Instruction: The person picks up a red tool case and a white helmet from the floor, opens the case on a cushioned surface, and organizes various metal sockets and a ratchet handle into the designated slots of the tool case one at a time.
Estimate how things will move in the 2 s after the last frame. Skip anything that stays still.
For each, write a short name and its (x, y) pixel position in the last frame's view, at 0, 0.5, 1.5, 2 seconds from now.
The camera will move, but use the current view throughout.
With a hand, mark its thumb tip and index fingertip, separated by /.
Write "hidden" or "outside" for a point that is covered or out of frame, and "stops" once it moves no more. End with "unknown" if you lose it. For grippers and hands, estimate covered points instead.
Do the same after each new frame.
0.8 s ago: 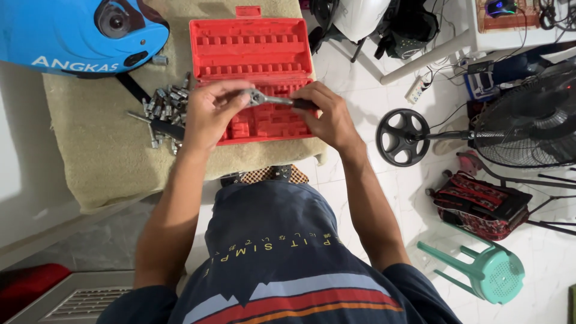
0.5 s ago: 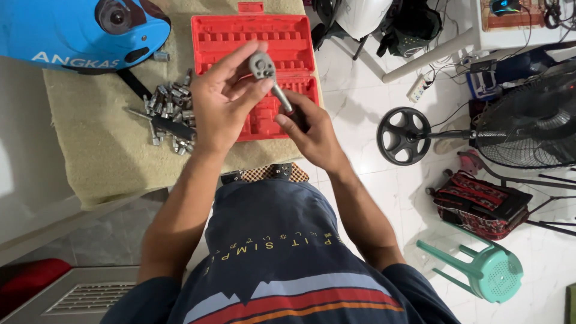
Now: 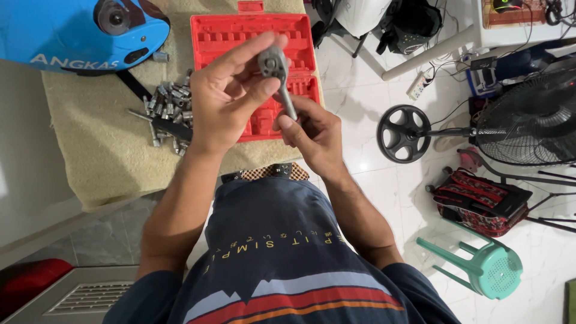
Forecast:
metal ratchet handle with black grip: (284, 98) (290, 124) (282, 113) (278, 118)
left hand: (276, 83)/(267, 40) (267, 100)/(271, 61) (246, 66)/(264, 60) (249, 76)/(261, 78)
right hand: (284, 119)/(278, 98) (298, 103)/(281, 121) (285, 125)/(278, 108) (283, 124)/(274, 113)

